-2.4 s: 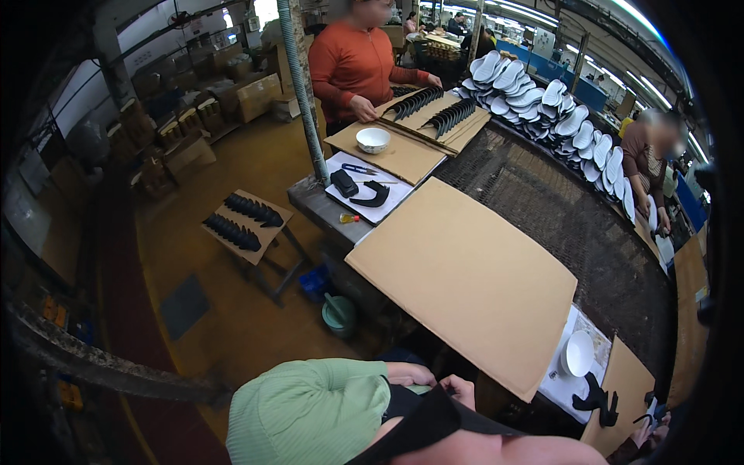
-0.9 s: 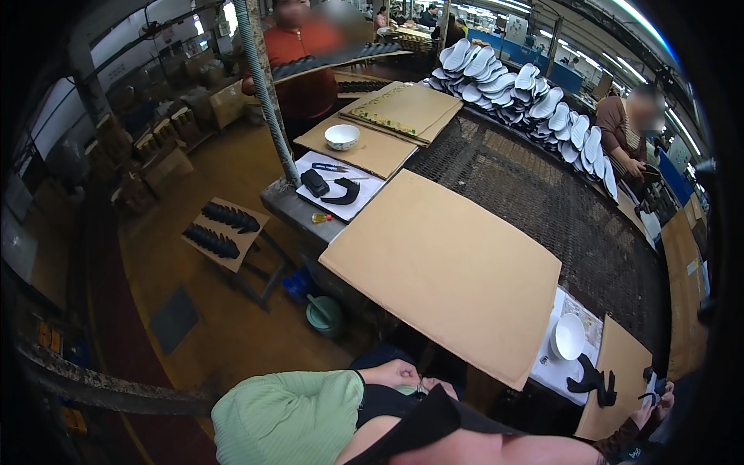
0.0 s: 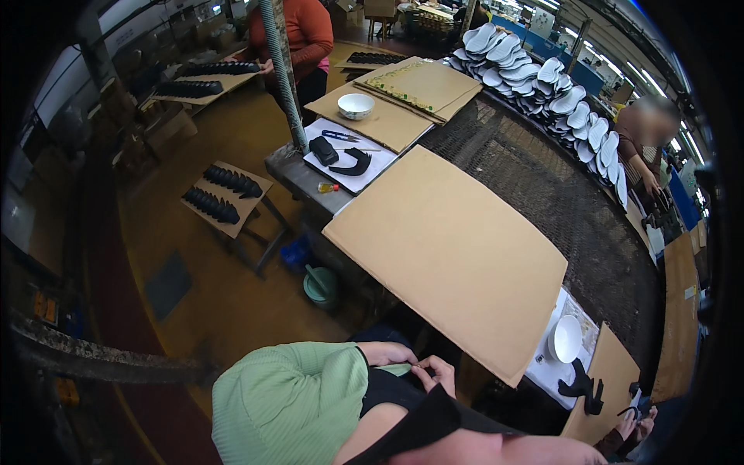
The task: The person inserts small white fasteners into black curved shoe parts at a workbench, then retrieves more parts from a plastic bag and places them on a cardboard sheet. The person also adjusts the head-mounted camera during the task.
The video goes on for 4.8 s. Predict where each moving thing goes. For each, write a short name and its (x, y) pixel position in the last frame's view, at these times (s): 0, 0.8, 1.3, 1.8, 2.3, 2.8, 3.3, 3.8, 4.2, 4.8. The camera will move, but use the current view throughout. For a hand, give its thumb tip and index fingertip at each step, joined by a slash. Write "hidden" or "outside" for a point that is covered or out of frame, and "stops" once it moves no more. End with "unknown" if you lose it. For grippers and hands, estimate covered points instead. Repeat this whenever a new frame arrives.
left hand: (418, 366)/(417, 373) (411, 366)/(410, 365) (412, 371)/(401, 370) (406, 366)/(399, 365) (393, 343)/(390, 344) (402, 345)/(403, 339) (395, 338)/(399, 334) (396, 340)/(403, 335) stops
right hand: (414, 368)/(420, 368) (429, 366)/(435, 367) (431, 411)/(441, 410) (473, 416)/(476, 411) (477, 420)/(473, 420) (430, 457)/(429, 460) outside outside outside outside

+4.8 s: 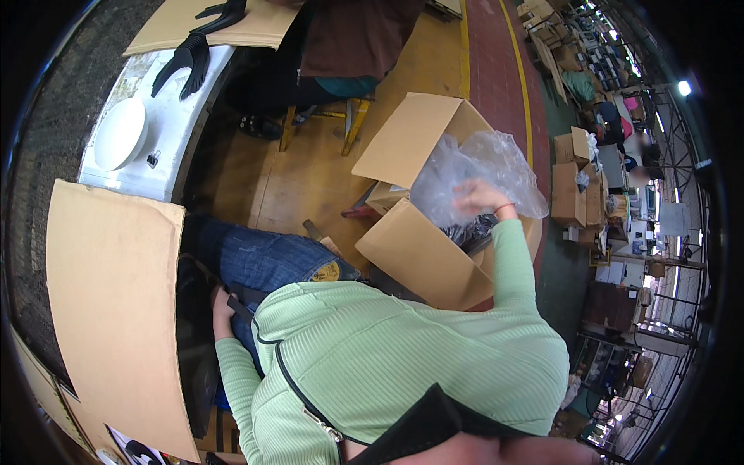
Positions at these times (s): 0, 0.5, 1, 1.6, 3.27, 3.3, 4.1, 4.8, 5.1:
crumpled translucent plastic bag: (444, 186) (438, 187) (444, 174) (444, 179) (446, 177) (445, 177) (444, 184) (493, 201) (469, 195)
black curved shoe part: hidden hidden hidden hidden hidden hidden hidden (505, 169) (444, 170)
left hand: (232, 295)/(227, 288) (233, 297)/(227, 290) (234, 299)/(226, 292) (233, 299)/(226, 293) (228, 299)/(221, 290) (228, 299)/(222, 290) (227, 299)/(220, 290) (239, 299)/(227, 281) (331, 274)/(317, 219)
right hand: (457, 199)/(459, 194) (438, 167)/(434, 165) (415, 174)/(418, 174) (407, 178)/(409, 176) (402, 190)/(401, 183) (398, 191)/(398, 183) (398, 205)/(396, 195) (494, 199)/(496, 186) (466, 180)/(463, 155)

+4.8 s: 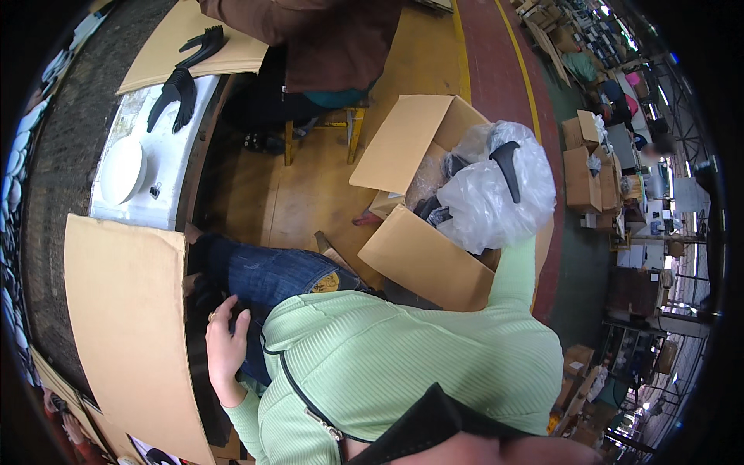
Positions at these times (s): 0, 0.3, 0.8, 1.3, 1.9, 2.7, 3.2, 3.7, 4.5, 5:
crumpled translucent plastic bag: (494, 198) (455, 189) (269, 271) (200, 353) (195, 419) (194, 428) (194, 434) (212, 440) (219, 405) (221, 394)
stack of black curved shoe parts: hidden hidden hidden (312, 310) (78, 292) (93, 339) stops
black curved shoe part: hidden hidden hidden hidden hidden hidden (167, 409) (53, 282) (68, 258) (89, 334)
black curved shoe part: (507, 163) (435, 172) (249, 323) hidden hidden hidden outside outside (190, 436) (174, 403)
left hand: (246, 314)/(235, 298) (324, 287)/(304, 237) (237, 280)/(243, 254) (170, 398)/(157, 367) outside/(169, 439) unknown
right hand: (498, 195)/(499, 182) (458, 180)/(454, 154) (266, 273)/(235, 262) (290, 296)/(251, 305) (89, 289)/(63, 274) (154, 402)/(151, 422) (194, 408)/(176, 399) (59, 292)/(50, 284) (66, 263)/(59, 256) (91, 337)/(85, 333)

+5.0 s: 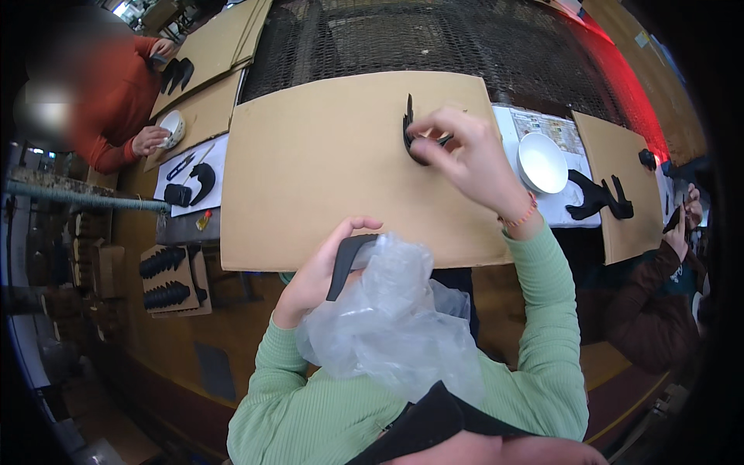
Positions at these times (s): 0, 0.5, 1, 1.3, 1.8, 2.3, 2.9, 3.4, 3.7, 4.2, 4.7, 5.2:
crumpled translucent plastic bag: (389, 325) (393, 342) (392, 349) (394, 349) (390, 352) (389, 364) (393, 362) (410, 367) (410, 319) (411, 310) (408, 315) (398, 318)
black curved shoe part: (414, 138) (429, 140) stops
black curved shoe part: (346, 256) (422, 188) (414, 214) (433, 219) (411, 246) (401, 254) (410, 257) (497, 211) (454, 230) (400, 201) stops
left hand: (376, 270)/(376, 224) (383, 312)/(387, 244) (384, 325)/(398, 279) (385, 319)/(396, 276) (381, 327)/(394, 280) (365, 342)/(387, 293) (364, 339)/(383, 289) (338, 391)/(403, 317) (386, 324)/(413, 292) (391, 332)/(404, 281) (424, 305)/(422, 259) (408, 296)/(410, 265)
right hand: (423, 150)/(419, 136) (434, 171)/(425, 154) (455, 201)/(445, 185) (440, 198)/(441, 162) (430, 222)/(425, 195) (422, 229)/(416, 211) (429, 232)/(427, 202) (509, 211)/(512, 182) (468, 230)/(467, 227) (409, 227)/(408, 194) (441, 353)/(418, 290) (431, 323)/(427, 322)

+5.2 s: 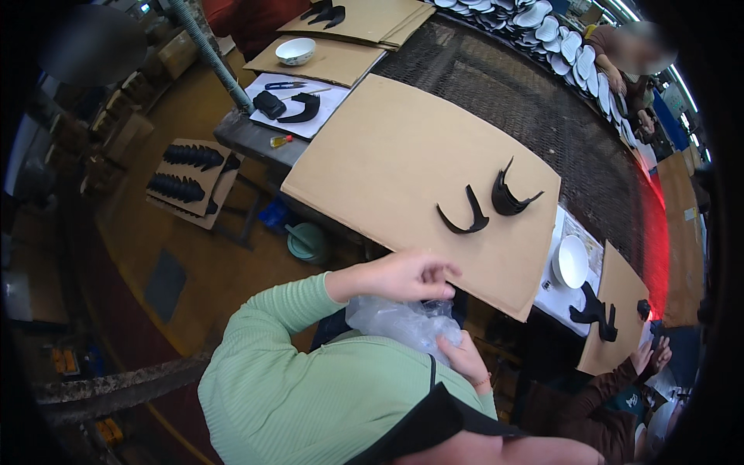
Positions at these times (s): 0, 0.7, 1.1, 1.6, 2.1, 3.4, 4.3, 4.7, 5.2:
crumpled translucent plastic bag: (407, 323) (401, 314) (398, 312) (394, 308) (394, 308) outside (438, 457) stops
black curved shoe part: (475, 224) (449, 200) (237, 169) (226, 125) (235, 121) stops
left hand: (449, 299)/(455, 279) (436, 212)/(441, 197) (252, 172)/(244, 170) (215, 141)/(218, 136) (216, 136)/(207, 121) (446, 330)/(456, 326) (419, 274)/(419, 274) (417, 276)/(419, 274) (452, 385)/(481, 370)
right hand: (434, 341)/(428, 339) (432, 333)/(424, 333) (429, 328)/(422, 329) (429, 325)/(421, 329) (427, 325)/(421, 325) outside outside outside outside

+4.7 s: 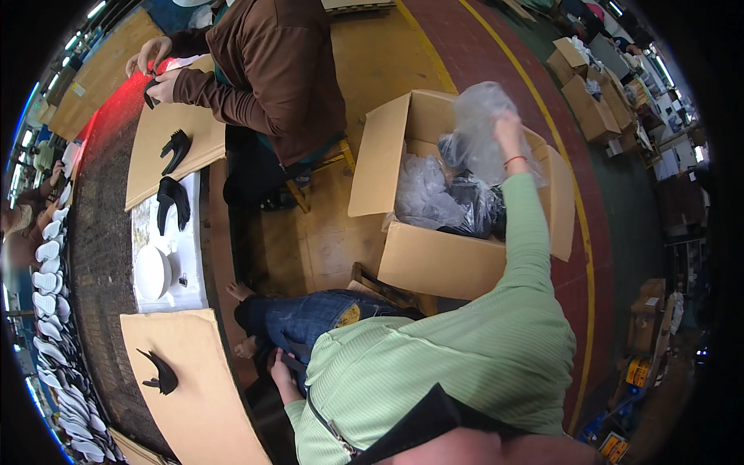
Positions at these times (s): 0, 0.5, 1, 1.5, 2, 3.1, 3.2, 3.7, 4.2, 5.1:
knotted translucent plastic bag: (488, 130) (477, 118) (270, 300) (281, 306) (282, 326) (284, 319) (283, 320) (297, 310) (305, 311) (301, 316)
left hand: (280, 349)/(277, 347) (318, 317)/(288, 290) (252, 348)/(275, 304) (263, 334)/(281, 310) (259, 345)/(274, 322) (273, 338)/(273, 329) (273, 339)/(272, 331) (278, 337)/(280, 326) (279, 326)/(279, 320) (280, 340)/(287, 335)
right hand: (492, 116)/(493, 115) (509, 73)/(479, 90) (276, 316)/(271, 311) (292, 337)/(260, 326) (286, 334)/(274, 334) (295, 348)/(267, 350) (300, 354)/(271, 355) (314, 350)/(281, 347) (307, 342)/(285, 348) (292, 332)/(274, 351)

